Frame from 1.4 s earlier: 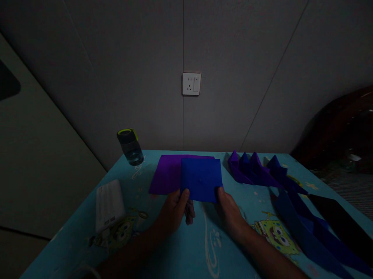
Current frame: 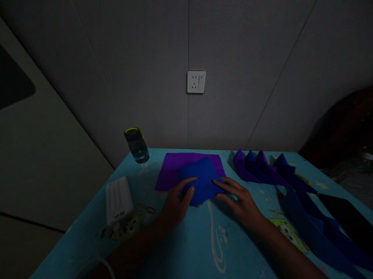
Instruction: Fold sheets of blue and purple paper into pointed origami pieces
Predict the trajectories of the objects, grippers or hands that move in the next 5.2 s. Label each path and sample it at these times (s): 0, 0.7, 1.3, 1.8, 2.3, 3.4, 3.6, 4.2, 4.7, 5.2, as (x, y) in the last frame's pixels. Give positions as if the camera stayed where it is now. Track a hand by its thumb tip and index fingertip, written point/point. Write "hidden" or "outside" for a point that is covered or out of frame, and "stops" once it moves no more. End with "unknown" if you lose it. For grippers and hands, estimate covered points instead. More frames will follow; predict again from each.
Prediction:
blue origami paper: (202, 181) (210, 188) (207, 204) (205, 192) (209, 194) (201, 193) (205, 198) (205, 199) (206, 195) (205, 195)
left hand: (195, 186)/(197, 180) (191, 186)/(194, 183) (199, 196)/(204, 183) (195, 189)/(197, 174) (205, 203)/(212, 199) (198, 190)/(196, 190) (201, 194)/(198, 195) (203, 196)/(197, 197) (201, 193)/(195, 197) (199, 189)/(196, 183)
right hand: (218, 195)/(212, 182) (229, 184)/(225, 187) (220, 187)/(222, 182) (212, 196)/(209, 196) (212, 196)/(214, 185) (212, 200)/(204, 193) (214, 203)/(208, 193) (215, 203)/(207, 189) (217, 196)/(208, 181) (213, 202)/(209, 180)

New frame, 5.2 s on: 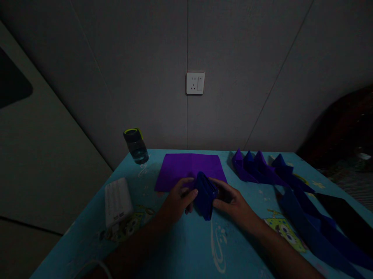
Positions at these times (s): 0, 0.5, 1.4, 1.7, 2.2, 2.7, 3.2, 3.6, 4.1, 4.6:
blue origami paper: (204, 195) (209, 200) (209, 218) (211, 213) (208, 187) (217, 205) (209, 196) (212, 200) (208, 195) (210, 205)
left hand: (198, 189)/(195, 183) (203, 203)/(196, 212) (205, 216)/(204, 203) (200, 202)/(201, 197) (188, 187)/(189, 185) (211, 232)/(216, 208) (204, 199)/(201, 190) (211, 210)/(213, 216) (213, 208)/(214, 217) (203, 204)/(213, 219)
right hand: (213, 202)/(208, 180) (211, 194)/(211, 200) (209, 207)/(216, 215) (218, 195)/(219, 203) (237, 178)/(229, 179) (232, 184)/(228, 183) (214, 191)/(213, 194) (219, 190)/(217, 202) (220, 189)/(213, 202) (219, 190)/(210, 197)

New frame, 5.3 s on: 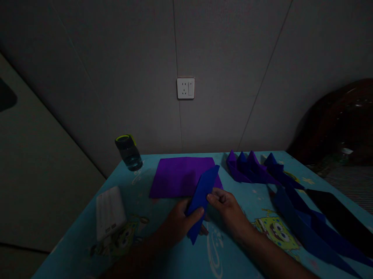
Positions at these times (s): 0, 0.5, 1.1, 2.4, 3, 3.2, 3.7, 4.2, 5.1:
blue origami paper: (201, 200) (204, 198) (206, 202) (204, 207) (196, 208) (185, 196) (194, 193) (195, 202) (198, 205)
left hand: (205, 209)/(204, 205) (206, 209)/(207, 218) (208, 216)/(212, 219) (205, 209)/(205, 222) (199, 198)/(203, 216) (181, 184)/(192, 194) (188, 188)/(189, 183) (198, 200)/(198, 192) (202, 204)/(201, 195)
right hand: (206, 194)/(205, 203) (206, 198)/(204, 199) (215, 187)/(210, 193) (219, 186)/(226, 206) (211, 188)/(207, 200) (201, 199)/(198, 188) (202, 202)/(198, 193) (203, 205)/(203, 184) (204, 198)/(199, 197)

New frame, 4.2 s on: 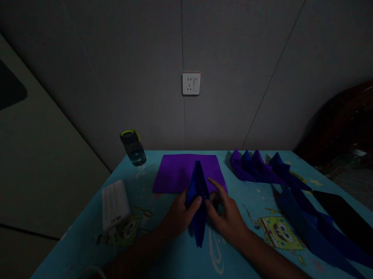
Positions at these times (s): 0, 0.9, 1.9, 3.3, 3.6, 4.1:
blue origami paper: (199, 198) (201, 201) (188, 188) (288, 224) (287, 224) (282, 217)
left hand: (201, 197)/(202, 189) (205, 200)/(205, 192) (187, 193)/(188, 187) (202, 198)/(205, 207) (200, 196)/(204, 206) (194, 195)/(197, 196)
right hand: (206, 202)/(207, 181) (207, 195)/(202, 194) (190, 236)/(194, 212) (306, 260)/(298, 252) (308, 261)/(305, 249) (253, 265)/(240, 245)

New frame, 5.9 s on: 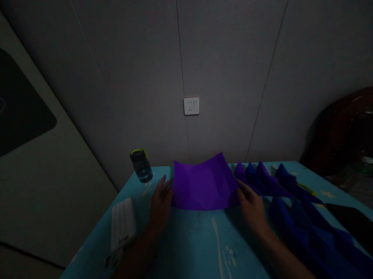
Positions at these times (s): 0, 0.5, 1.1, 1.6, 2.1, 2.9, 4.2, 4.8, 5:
creased purple paper sheet: (203, 185) (198, 180) (208, 182) (208, 185) (192, 198) (204, 209) (209, 214) stops
left hand: (172, 188)/(166, 176) (179, 192)/(175, 188) (187, 200)/(184, 192) (180, 194)/(195, 191) (184, 195)/(183, 188) (199, 209)/(196, 194) (201, 214)/(202, 199) stops
right hand: (237, 188)/(234, 180) (241, 186)/(240, 179) (225, 191)/(224, 187) (229, 193)/(225, 181) (220, 211)/(207, 193) (216, 208)/(216, 182) (215, 204)/(214, 185) stops

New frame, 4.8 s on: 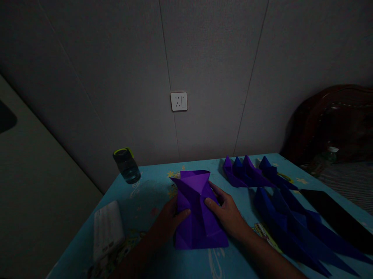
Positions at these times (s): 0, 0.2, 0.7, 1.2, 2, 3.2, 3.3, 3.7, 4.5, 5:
creased purple paper sheet: (198, 211) (198, 211) (199, 211) (194, 200) (194, 203) (183, 191) (188, 188) (195, 198) (193, 195) (195, 198)
left hand: (191, 210)/(191, 195) (190, 211)/(191, 195) (190, 209)/(192, 194) (184, 200)/(182, 189) (181, 198)/(183, 190) unknown
right hand: (205, 197)/(205, 179) (205, 197)/(204, 180) (206, 195)/(203, 183) (209, 190)/(204, 182) (209, 189)/(205, 187) (202, 198)/(203, 190) (207, 192)/(209, 184) (215, 187)/(213, 179) stops

